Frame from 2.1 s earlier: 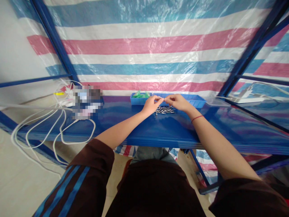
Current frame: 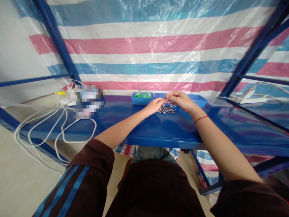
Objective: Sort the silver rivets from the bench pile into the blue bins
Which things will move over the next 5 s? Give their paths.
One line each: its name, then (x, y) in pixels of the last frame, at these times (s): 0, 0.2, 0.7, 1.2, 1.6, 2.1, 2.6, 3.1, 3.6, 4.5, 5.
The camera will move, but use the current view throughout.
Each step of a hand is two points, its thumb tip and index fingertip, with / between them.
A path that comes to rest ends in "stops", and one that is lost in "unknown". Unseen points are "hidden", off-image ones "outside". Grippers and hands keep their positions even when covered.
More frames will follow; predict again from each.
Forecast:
silver rivet: (165, 100) (164, 98) (176, 93) hidden hidden hidden hidden hidden hidden hidden hidden
silver rivet: hidden hidden hidden hidden (164, 105) (164, 99) (166, 98) (165, 96) hidden hidden hidden
left hand: (163, 100)/(167, 103) (163, 100)/(165, 102) (165, 104)/(163, 97) (163, 111)/(163, 111) (162, 106)/(163, 107) (163, 101)/(166, 102) (165, 101)/(167, 102) (164, 101)/(164, 99) (164, 113)/(164, 113) (165, 101)/(164, 102) (165, 101)/(164, 101)
right hand: (165, 97)/(165, 99) (165, 97)/(164, 98) (177, 92)/(176, 95) (175, 97)/(176, 99) (164, 107)/(164, 107) (165, 99)/(165, 100) (166, 98)/(165, 98) (168, 98)/(169, 100) (189, 93)/(190, 93) (165, 107)/(164, 108) (166, 97)/(168, 98)

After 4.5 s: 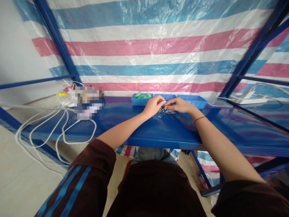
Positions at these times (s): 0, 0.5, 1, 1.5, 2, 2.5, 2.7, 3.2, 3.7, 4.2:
silver rivet: (165, 102) (167, 100) (165, 100) (170, 93) hidden hidden hidden hidden hidden hidden
silver rivet: hidden hidden hidden hidden hidden hidden hidden (165, 107) (164, 100) (164, 98)
left hand: (165, 102)/(165, 103) (165, 102)/(165, 102) (165, 101)/(163, 102) (165, 100)/(163, 99) (166, 112)/(167, 109) (164, 112)/(164, 113) (164, 112)/(164, 113) (164, 110)/(164, 111) (165, 100)/(163, 101) (163, 97)/(164, 97)
right hand: (165, 108)/(165, 109) (167, 98)/(169, 99) (165, 99)/(166, 99) (169, 97)/(171, 99) unknown

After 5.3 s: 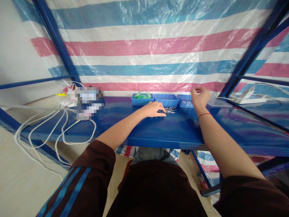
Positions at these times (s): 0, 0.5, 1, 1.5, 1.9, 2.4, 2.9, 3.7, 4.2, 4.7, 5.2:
silver rivet: (197, 92) (184, 92) hidden hidden hidden hidden hidden hidden hidden hidden hidden
left hand: (165, 115)/(165, 113) (163, 116)/(162, 112) (163, 111)/(162, 111) (161, 95)/(163, 97) (162, 99)/(164, 100) (165, 102)/(165, 103) (164, 102)/(163, 99) (156, 113)/(158, 110) (160, 107)/(160, 108) (161, 97)/(161, 99) (165, 101)/(165, 102)
right hand: (193, 89)/(193, 90) (181, 93)/(182, 91) (175, 97)/(174, 95) (164, 100)/(163, 102) (167, 95)/(167, 97) (164, 99)/(163, 99) (167, 99)/(168, 102) (173, 114)/(172, 114) (168, 110)/(167, 110) (163, 100)/(163, 102) (163, 98)/(166, 99)

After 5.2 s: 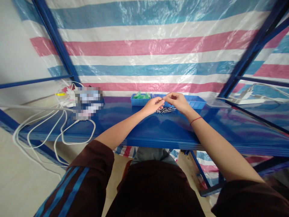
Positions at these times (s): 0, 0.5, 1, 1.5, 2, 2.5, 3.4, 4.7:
silver rivet: hidden hidden hidden hidden (163, 105) (163, 100) (165, 98) hidden
left hand: (164, 101)/(164, 103) (161, 98)/(161, 97) (159, 113)/(160, 111) (159, 109)/(161, 109) (158, 106)/(163, 105) (161, 102)/(164, 99) (161, 99)/(164, 102) (161, 114)/(164, 114)
right hand: (162, 98)/(166, 100) (164, 98)/(164, 101) (188, 91)/(189, 94) (168, 100)/(168, 101) (163, 109)/(161, 106) (161, 104)/(160, 105) (164, 96)/(166, 99) unknown

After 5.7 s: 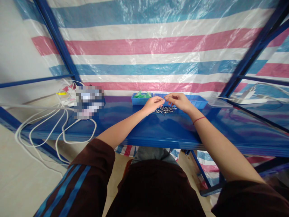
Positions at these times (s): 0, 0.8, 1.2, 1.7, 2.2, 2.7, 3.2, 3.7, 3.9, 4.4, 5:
silver rivet: hidden hidden hidden hidden (162, 106) (164, 102) (163, 101) (163, 100) (164, 98) hidden hidden
left hand: (164, 101)/(164, 102) (163, 102)/(163, 99) (163, 112)/(164, 111) (160, 113)/(159, 112) (161, 106)/(163, 102) (160, 101)/(162, 98) (162, 102)/(164, 100) (162, 101)/(162, 101) (164, 104)/(163, 98) (159, 113)/(158, 111) (162, 107)/(162, 107)
right hand: (164, 99)/(165, 100) (166, 100)/(167, 102) (182, 94)/(180, 96) (167, 109)/(165, 109) (164, 111)/(162, 109) (162, 103)/(165, 102) (163, 102)/(164, 102) (165, 101)/(163, 102) (166, 100)/(166, 102) (183, 94)/(181, 99) (164, 107)/(163, 108)

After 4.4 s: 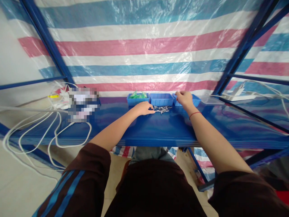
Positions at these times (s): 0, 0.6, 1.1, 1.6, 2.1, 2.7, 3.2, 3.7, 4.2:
silver rivet: hidden (158, 105) (159, 101) (159, 100) (160, 99) (183, 90) hidden hidden hidden
left hand: (155, 112)/(153, 111) (156, 107)/(157, 107) (159, 102)/(158, 101) (159, 101)/(158, 101) (157, 101)/(157, 100) (155, 107)/(155, 105) (153, 110)/(156, 109) (157, 104)/(159, 100) (158, 101)/(158, 101)
right hand: (177, 93)/(176, 98) (158, 107)/(158, 108) (158, 104)/(159, 105) (158, 103)/(159, 104) (159, 101)/(161, 101) (177, 89)/(177, 89) (166, 100)/(165, 102) (157, 106)/(158, 109) (158, 103)/(157, 105)

